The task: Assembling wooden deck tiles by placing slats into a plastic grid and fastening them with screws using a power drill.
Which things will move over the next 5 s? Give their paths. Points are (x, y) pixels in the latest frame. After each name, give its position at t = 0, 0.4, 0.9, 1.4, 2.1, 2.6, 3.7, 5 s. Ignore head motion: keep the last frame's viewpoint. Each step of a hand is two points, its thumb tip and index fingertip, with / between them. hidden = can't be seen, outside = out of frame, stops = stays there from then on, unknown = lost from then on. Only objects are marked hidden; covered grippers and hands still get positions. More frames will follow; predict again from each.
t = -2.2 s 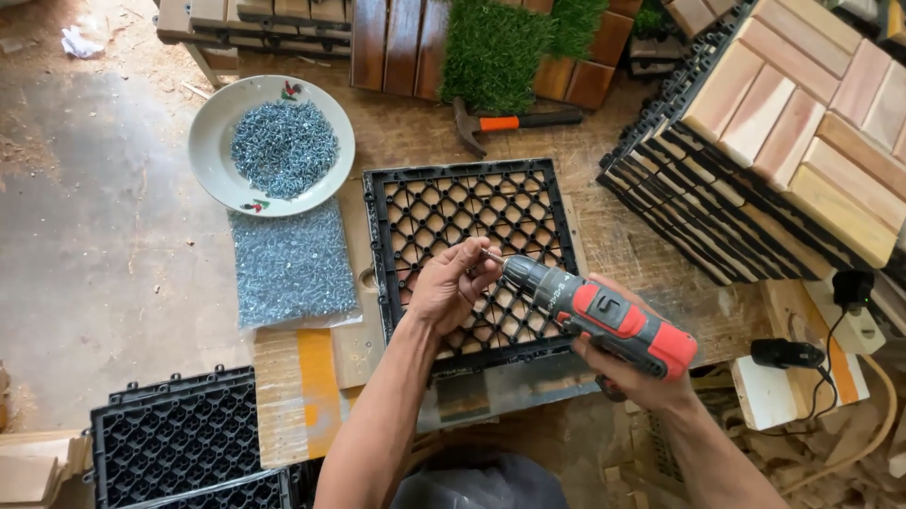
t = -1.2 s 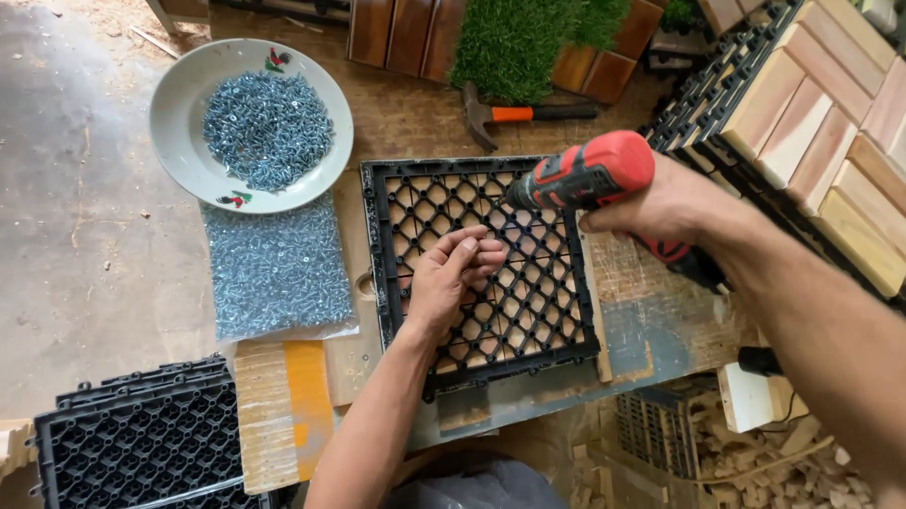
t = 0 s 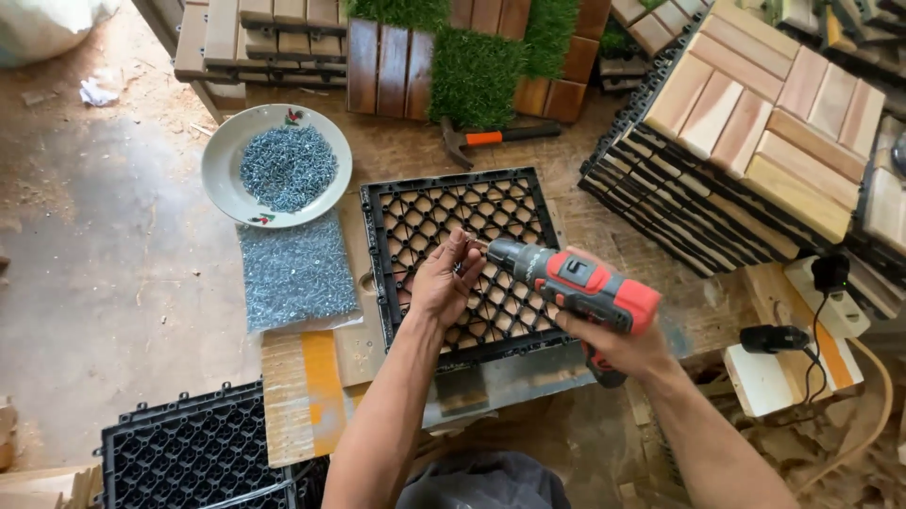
red and black cordless drill: (583, 288) (582, 319) (583, 258) (525, 206) (494, 186) (511, 198) (557, 307) (475, 180)
left hand: (458, 232)/(466, 237) (464, 251)/(472, 262) (427, 262)/(426, 233) (416, 249)/(422, 234) (414, 251)/(423, 230) (413, 257)/(418, 234) (424, 254)/(438, 249) (427, 267)/(423, 298)
right hand: (550, 320)/(558, 285) (572, 350)/(571, 288) (565, 294)/(559, 235) (510, 234)/(514, 225) (519, 210)/(469, 189) (514, 244)/(503, 201) (525, 330)/(531, 325) (485, 222)/(473, 207)

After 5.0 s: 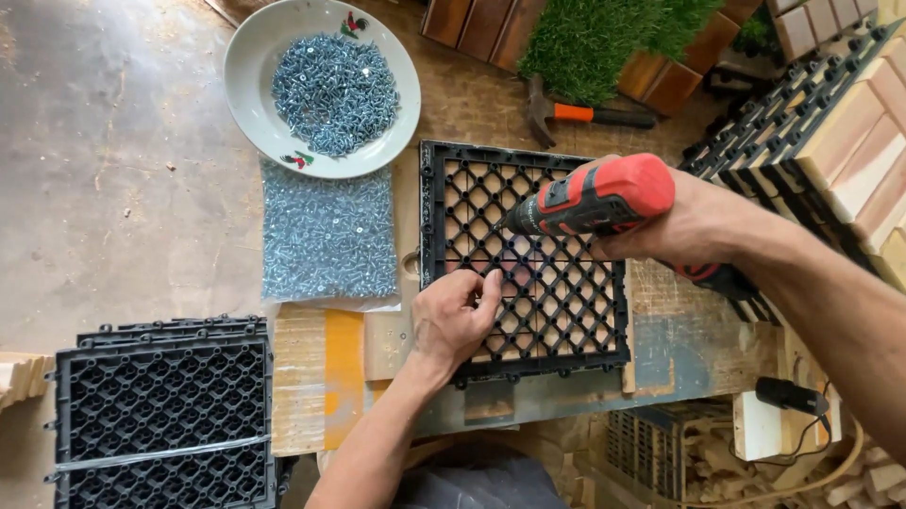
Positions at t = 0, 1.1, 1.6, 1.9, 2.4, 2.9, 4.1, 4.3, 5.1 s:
red and black cordless drill: (600, 201) outside (840, 441) (794, 373) (863, 396) outside stops
left hand: (495, 277)/(480, 308) (499, 276)/(479, 297) (509, 285)/(492, 302) (498, 278)/(487, 296) (506, 280)/(492, 301) (511, 276)/(495, 294) (488, 303)/(473, 264) (501, 395)/(489, 318) (479, 379)/(471, 347)
right hand: (599, 257)/(583, 231) (648, 338)/(646, 245) (659, 338)/(663, 281) (681, 324)/(677, 272) (678, 332)/(676, 271) (625, 297)/(655, 264) (639, 287)/(656, 263) (649, 289)/(663, 264) (593, 383)/(609, 342)

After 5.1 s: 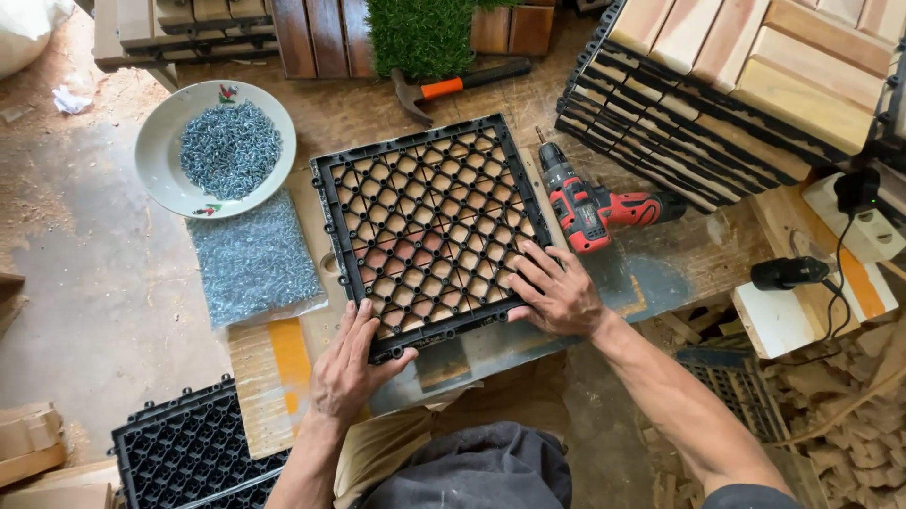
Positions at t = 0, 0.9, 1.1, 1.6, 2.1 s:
black grid deck tile with wooden slats in frame: (436, 233) (417, 138) (416, 87) (411, 89) (437, 225)
left hand: (415, 351)/(372, 319) (296, 94)/(256, 137) (250, 52)/(220, 33) (307, 97)/(272, 102) (350, 217)/(320, 229)
right hand: (506, 318)/(506, 275) (518, 68)/(537, 42) outside (510, 100)/(528, 91) (514, 203)/(540, 199)

